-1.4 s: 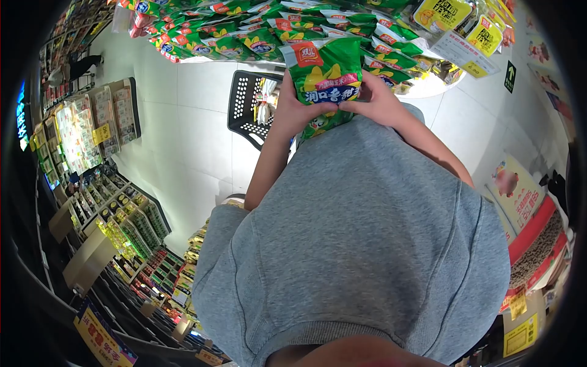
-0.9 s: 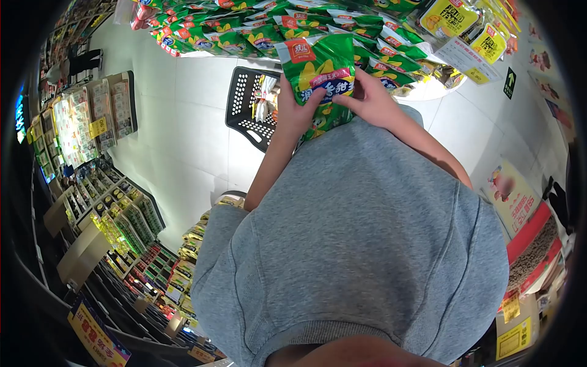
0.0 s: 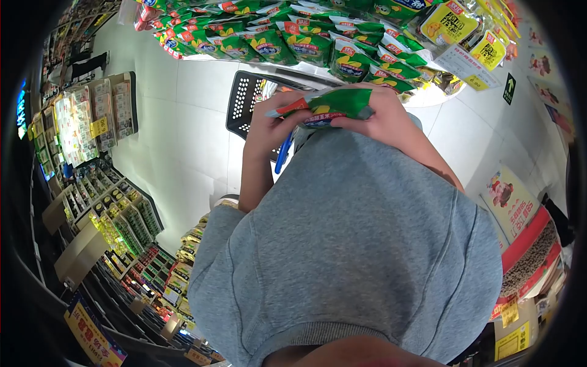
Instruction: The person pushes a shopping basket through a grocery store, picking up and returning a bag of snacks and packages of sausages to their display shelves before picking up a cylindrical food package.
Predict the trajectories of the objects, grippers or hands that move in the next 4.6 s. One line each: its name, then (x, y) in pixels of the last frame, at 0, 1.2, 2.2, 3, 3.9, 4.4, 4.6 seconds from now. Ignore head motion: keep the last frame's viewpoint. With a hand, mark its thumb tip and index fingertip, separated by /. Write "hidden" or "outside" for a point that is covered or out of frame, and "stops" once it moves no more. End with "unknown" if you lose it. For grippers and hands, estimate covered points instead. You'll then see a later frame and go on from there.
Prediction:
green corn sausage bag: (327, 108) (302, 62) (297, 57) (304, 52) (302, 58) stops
left hand: (309, 115)/(305, 96) (285, 55)/(281, 48) (290, 63)/(261, 43) (298, 62)/(282, 38) (299, 129)/(283, 119) (293, 144)/(290, 143) (293, 143)/(290, 142)
right hand: (337, 122)/(334, 98) (305, 64)/(306, 48) (312, 78)/(301, 47) (319, 80)/(305, 48) (300, 106)/(284, 94) (314, 128)/(305, 118) (308, 137)/(297, 129)

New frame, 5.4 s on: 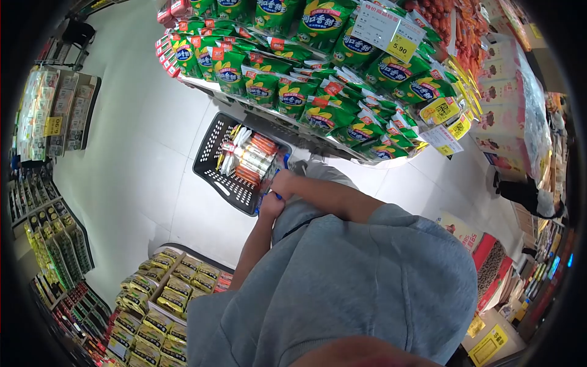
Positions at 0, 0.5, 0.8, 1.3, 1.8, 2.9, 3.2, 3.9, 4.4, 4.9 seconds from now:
black wheeled shopping basket with blue handle: (241, 162) (234, 167) (227, 165) (212, 159) (198, 156) (184, 147) (181, 161) (210, 183) (235, 219) (238, 250)
left hand: (286, 196)/(279, 194) (280, 196)/(276, 189) (270, 200)/(266, 196) (264, 194)/(259, 190) (250, 185)/(248, 182) (234, 170)/(234, 170) (230, 181)/(230, 182) (245, 212)/(244, 208) (261, 242)/(256, 238) (261, 278)/(259, 271)
right hand: (286, 194)/(284, 192) (284, 190)/(278, 185) (279, 187)/(273, 183) (270, 182)/(264, 176) (258, 171)/(253, 167) (238, 155)/(235, 152) (233, 164)/(233, 164) (256, 196)/(253, 195) (272, 231)/(269, 227) (274, 269)/(273, 268)

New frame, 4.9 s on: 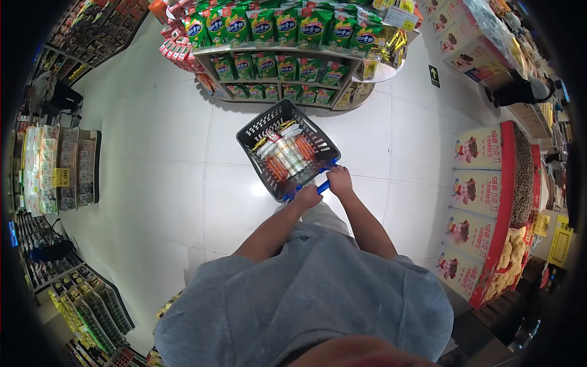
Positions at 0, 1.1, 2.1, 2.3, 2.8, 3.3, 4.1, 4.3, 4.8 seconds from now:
black wheeled shopping basket with blue handle: (287, 150) (313, 159) (340, 144) (345, 139) (353, 134) (374, 130) (403, 122) (408, 120) (420, 111)
left hand: (319, 198)/(315, 195) (300, 211)/(300, 208) (299, 169)/(301, 166) (306, 161)/(309, 159) (316, 152)/(319, 151) (344, 135)/(346, 134) (386, 125)/(386, 124) (392, 125)/(391, 125) (415, 120)/(412, 121)
right hand: (330, 177)/(329, 177) (310, 217)/(316, 214) (307, 182)/(308, 181) (315, 173)/(316, 173) (323, 166)/(327, 167) (348, 148)/(352, 150) (387, 136)/(390, 139) (397, 135)/(399, 140) (419, 129)/(421, 133)

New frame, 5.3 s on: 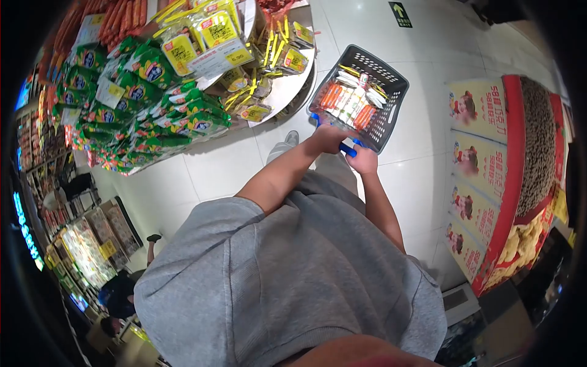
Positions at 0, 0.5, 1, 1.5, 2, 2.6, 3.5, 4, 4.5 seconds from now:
green corn sausage bag: (205, 122) (205, 122) (205, 122) (208, 122) (185, 128) (188, 138) (189, 137) (172, 160) (173, 159)
left hand: (338, 146)/(340, 142) (291, 147)/(287, 134) (199, 129)/(185, 127) (203, 129)/(194, 126) (180, 145)/(178, 131) (180, 146)/(183, 136) (187, 147)/(180, 129) (157, 161)/(172, 140) (156, 163)/(170, 143)
right hand: (349, 153)/(355, 153) (353, 147)/(359, 143) (241, 137)/(241, 122) (211, 130)/(213, 113) (186, 122)/(188, 118) (194, 143)/(198, 138) (192, 142)/(195, 127) (187, 152)/(183, 140) (187, 160)/(180, 137)

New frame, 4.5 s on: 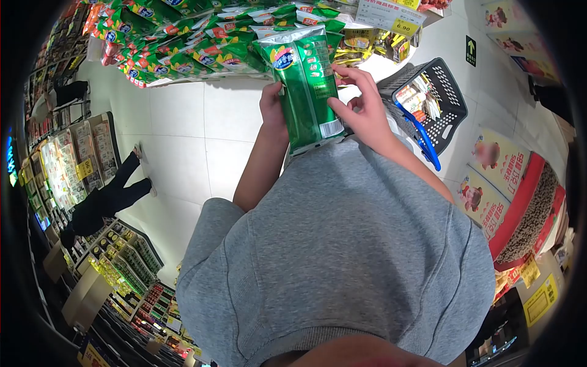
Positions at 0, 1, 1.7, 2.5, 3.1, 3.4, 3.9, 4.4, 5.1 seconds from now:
green corn sausage bag: (307, 89) (310, 82) (307, 80) (308, 86) (348, 79) (341, 85) (334, 80) (331, 88) (334, 81)
left hand: (265, 81)/(308, 65) (275, 75)/(323, 62) (288, 79)/(315, 63) (297, 80)/(320, 68) (323, 86)/(316, 58) (335, 86)/(327, 63) (331, 95)/(325, 76) (320, 99)/(322, 86) (324, 80)/(314, 60)
right hand: (331, 102)/(337, 68) (333, 98)/(338, 68) (330, 97)/(335, 66) (331, 100)/(339, 69) (350, 80)/(351, 68) (346, 87)/(345, 72) (343, 79)/(348, 59) (350, 105)/(345, 98) (348, 70)/(346, 56)

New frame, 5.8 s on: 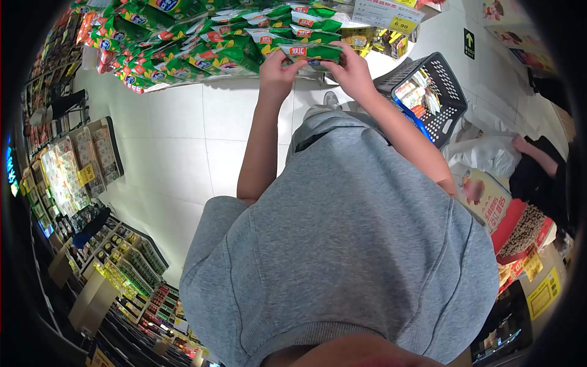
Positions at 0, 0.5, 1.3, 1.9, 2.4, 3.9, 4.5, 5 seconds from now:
black wheeled shopping basket with blue handle: (427, 97) (427, 97) (427, 97) (427, 97) (427, 97) (458, 110) (470, 90) (475, 65)
left hand: (305, 62)/(299, 52) (302, 62)/(294, 56) (296, 56)/(287, 55) (297, 58)/(287, 54) (312, 63)/(309, 54) (436, 141)/(435, 132) (463, 121)/(460, 115) (476, 102)/(474, 99)
right hand: (323, 63)/(330, 48) (320, 64)/(327, 49) (319, 63)/(325, 48) (319, 63)/(326, 49) (386, 91)/(401, 81) (440, 144)/(439, 142) (462, 124)/(460, 122) (477, 107)/(475, 105)

